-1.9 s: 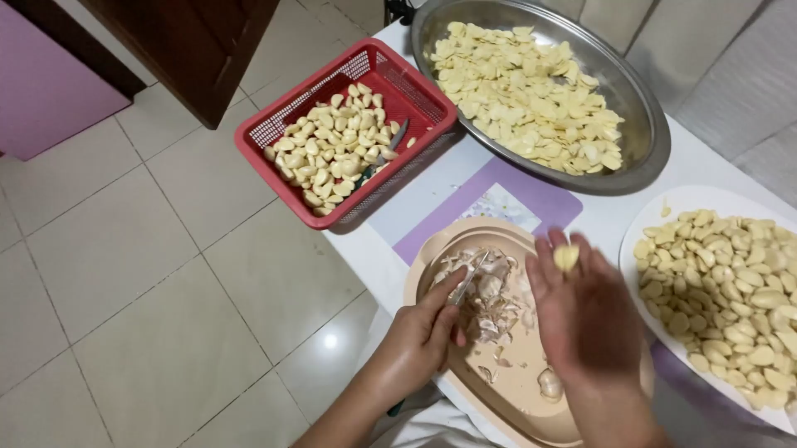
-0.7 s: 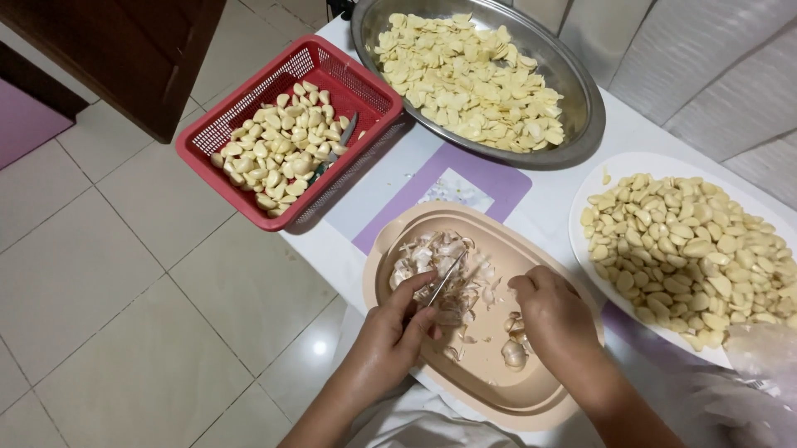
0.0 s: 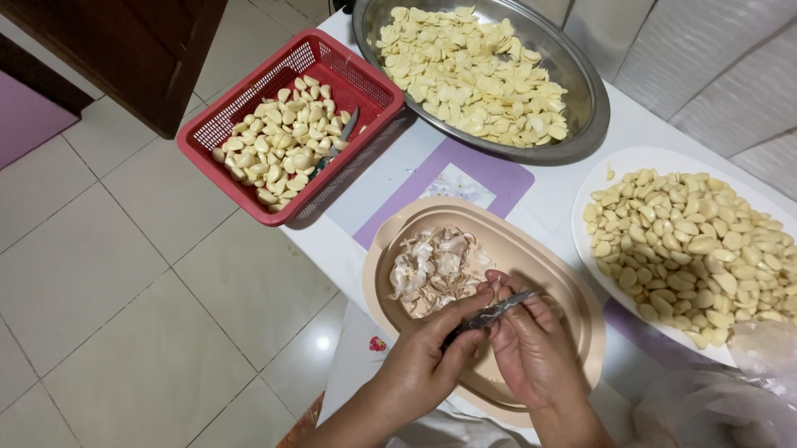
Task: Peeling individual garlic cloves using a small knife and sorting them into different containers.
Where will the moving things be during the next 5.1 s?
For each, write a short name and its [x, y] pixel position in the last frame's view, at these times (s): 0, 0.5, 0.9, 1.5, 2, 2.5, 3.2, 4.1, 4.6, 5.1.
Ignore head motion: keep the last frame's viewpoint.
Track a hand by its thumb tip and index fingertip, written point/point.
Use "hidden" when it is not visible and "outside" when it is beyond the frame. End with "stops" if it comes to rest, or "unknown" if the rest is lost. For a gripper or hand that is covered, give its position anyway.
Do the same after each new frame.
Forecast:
small green-handled knife: [479, 320] [486, 313] [478, 311] [463, 271] [504, 312] [489, 304] [468, 289] [463, 296] [474, 303] [477, 303]
plump garlic clove: [501, 296] [496, 297] [490, 307] [510, 308] [508, 289] [501, 285] [488, 297] [494, 283] stops
left hand: [474, 339]/[488, 300] [473, 333]/[485, 303] [470, 323]/[487, 306] [461, 287]/[473, 263] [500, 333]/[506, 284] [483, 327]/[496, 289] [456, 305]/[477, 280] [465, 318]/[474, 270] [476, 329]/[488, 281] [474, 329]/[487, 283]
right hand: [509, 300]/[506, 273] [503, 307]/[504, 277] [504, 303]/[497, 282] [521, 310]/[507, 280] [522, 301]/[511, 273] [509, 303]/[501, 277] [496, 311]/[490, 277] [507, 290]/[507, 264] [503, 295]/[496, 272] [502, 296]/[499, 273]

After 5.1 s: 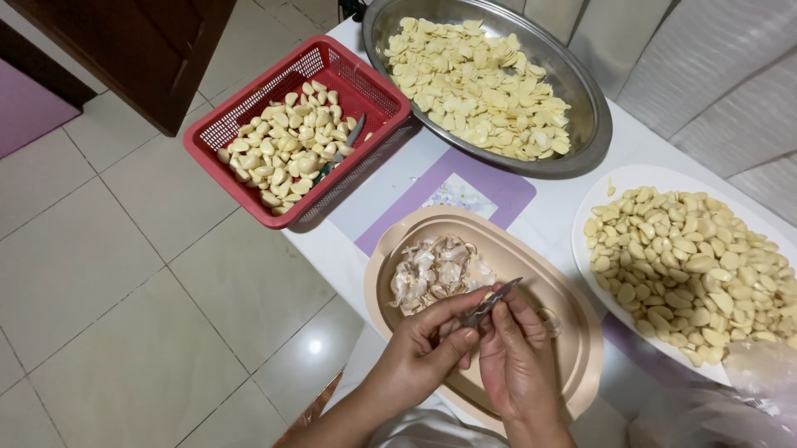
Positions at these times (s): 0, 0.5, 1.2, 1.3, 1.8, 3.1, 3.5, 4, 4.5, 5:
small green-handled knife: [476, 315] [466, 308] [447, 299] [466, 315] [474, 332] [451, 302] [439, 300] [436, 297] [457, 305] [476, 322]
plump garlic clove: [489, 299] [483, 298] [501, 298] [502, 304] [500, 318] [506, 296] [470, 298] hidden hidden hidden
left hand: [472, 341]/[486, 296] [460, 318]/[477, 290] [449, 316]/[458, 275] [471, 339]/[482, 292] [469, 358]/[491, 312] [444, 324]/[463, 285] [430, 311]/[446, 297] [426, 313]/[446, 287] [448, 327]/[461, 299] [473, 342]/[487, 308]
right hand: [500, 309]/[497, 286] [492, 308]/[488, 288] [500, 314]/[509, 289] [497, 320]/[510, 297] [497, 337]/[506, 310] [513, 304]/[505, 283] [480, 308]/[471, 306] [534, 277]/[518, 261] [524, 321]/[518, 315] [507, 316]/[511, 310]

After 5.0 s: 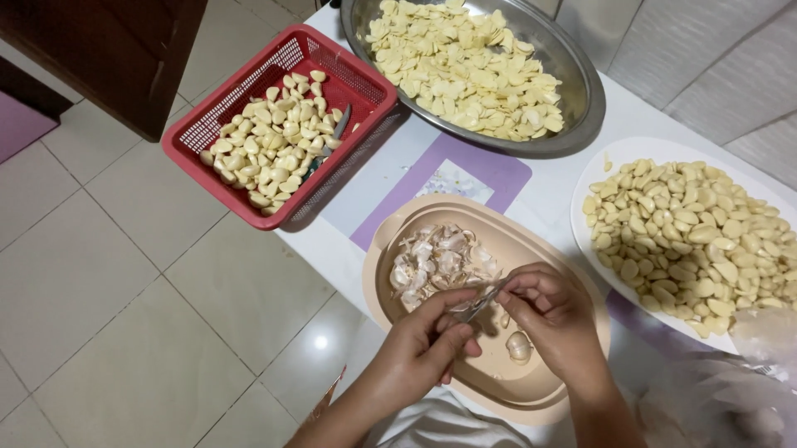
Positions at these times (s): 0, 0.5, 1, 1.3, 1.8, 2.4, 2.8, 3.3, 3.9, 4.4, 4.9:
small green-handled knife: [468, 311] [467, 304] [485, 322] [490, 325] [482, 331] [480, 336] [489, 337] [495, 343] [495, 339] [490, 339] [480, 315]
small garlic clove: [501, 287] [533, 288] [516, 304] [510, 310] [505, 316] [503, 322] [509, 326] [512, 327] [512, 322] [506, 326] [491, 308]
left hand: [466, 331]/[479, 296] [461, 327]/[474, 295] [484, 340]/[498, 297] [484, 349]/[500, 309] [476, 350]/[499, 319] [473, 351]/[497, 323] [478, 362]/[500, 325] [484, 367]/[505, 333] [487, 361]/[503, 330] [483, 354]/[496, 334] [478, 333]/[486, 308]
right hand: [501, 302]/[504, 296] [532, 300]/[528, 282] [518, 319]/[532, 295] [514, 323]/[532, 290] [510, 326]/[529, 292] [512, 329]/[525, 285] [513, 329]/[522, 288] [521, 332]/[527, 295] [519, 332]/[529, 293] [511, 337]/[520, 300] [495, 312]/[496, 304]

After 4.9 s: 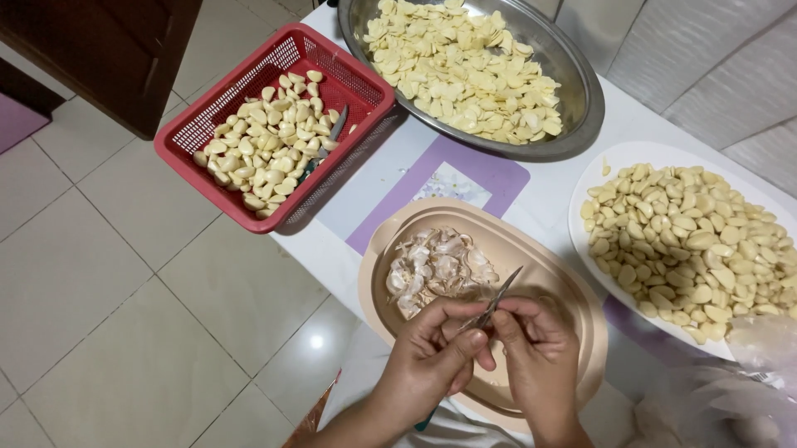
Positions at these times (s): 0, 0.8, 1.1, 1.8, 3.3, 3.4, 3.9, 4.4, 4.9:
left hand: [478, 338]/[486, 313] [486, 353]/[493, 305] [482, 351]/[494, 308] [479, 348]/[492, 315] [480, 348]/[491, 302] [478, 350]/[490, 302] [474, 339]/[493, 309] [469, 333]/[487, 304] [465, 329]/[482, 299]
right hand: [494, 317]/[496, 308] [500, 321]/[503, 299] [508, 320]/[507, 300] [499, 324]/[502, 312] [505, 311]/[508, 297] stops

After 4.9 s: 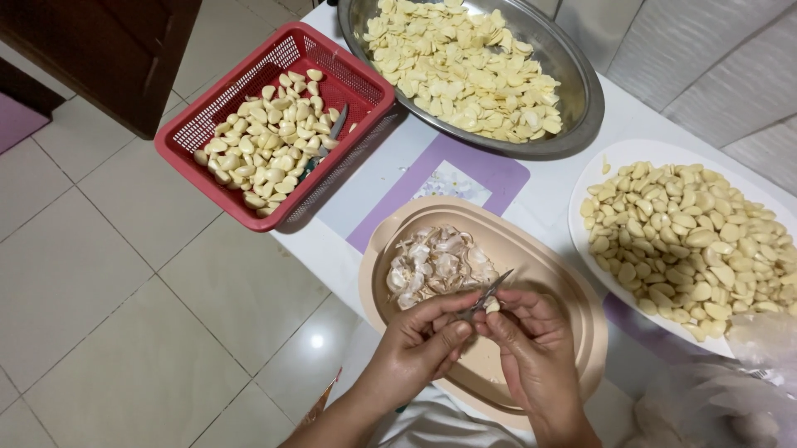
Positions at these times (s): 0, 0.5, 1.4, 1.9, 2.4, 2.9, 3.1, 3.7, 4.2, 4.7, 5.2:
small green-handled knife: [468, 311] [463, 309] [477, 324] [475, 327] [474, 326] [474, 321] [462, 311] [477, 328] [484, 325] [469, 322] [449, 294]
small garlic clove: [492, 305] [498, 310] [497, 313] [498, 306] [500, 305] [502, 305] [502, 302] [501, 308] [503, 303] [494, 305] [530, 291]
left hand: [465, 329]/[482, 298] [460, 328]/[474, 292] [473, 344]/[491, 308] [475, 338]/[489, 298] [471, 334]/[490, 304] [471, 340]/[488, 304] [460, 329]/[473, 291] [471, 354]/[492, 302] [469, 348]/[497, 306] [464, 341]/[489, 295] [442, 317]/[457, 271]
right hand: [494, 323]/[502, 295] [503, 322]/[511, 300] [501, 321]/[511, 313] [497, 319]/[532, 268] [501, 315]/[521, 276] [507, 316]/[514, 279] [513, 312]/[514, 289] [506, 321]/[515, 305] [507, 322]/[510, 309] [508, 312]/[507, 294] [547, 291]/[540, 283]

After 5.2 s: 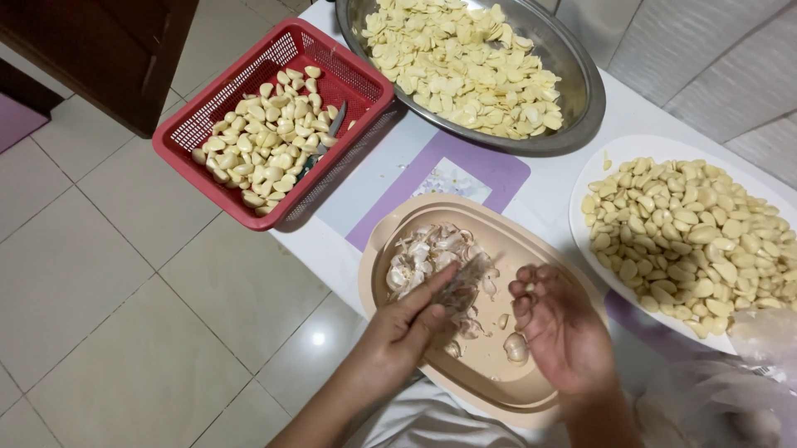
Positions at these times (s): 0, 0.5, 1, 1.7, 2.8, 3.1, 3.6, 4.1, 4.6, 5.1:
small green-handled knife: [448, 291] [424, 284] [414, 279] [423, 282] [465, 311] [455, 309] [441, 288] [463, 313] [464, 314] [457, 308]
slender garlic clove: hidden hidden hidden [456, 268] [473, 290] stops
left hand: [441, 314]/[456, 268] [423, 304]/[433, 266] [416, 300]/[424, 262] [422, 307]/[432, 268] [451, 333]/[464, 298] [450, 328]/[466, 299] [441, 313]/[448, 273] [464, 337]/[473, 287] [465, 338]/[476, 289] [451, 317]/[468, 286]
right hand: [546, 288]/[539, 280] [487, 301]/[479, 283] [488, 276]/[477, 256] [470, 272]/[456, 269] [482, 299]/[463, 281] [479, 300]/[465, 280] [484, 296]/[470, 275] [491, 297]/[473, 279] [491, 302]/[472, 289] [488, 302]/[474, 290]

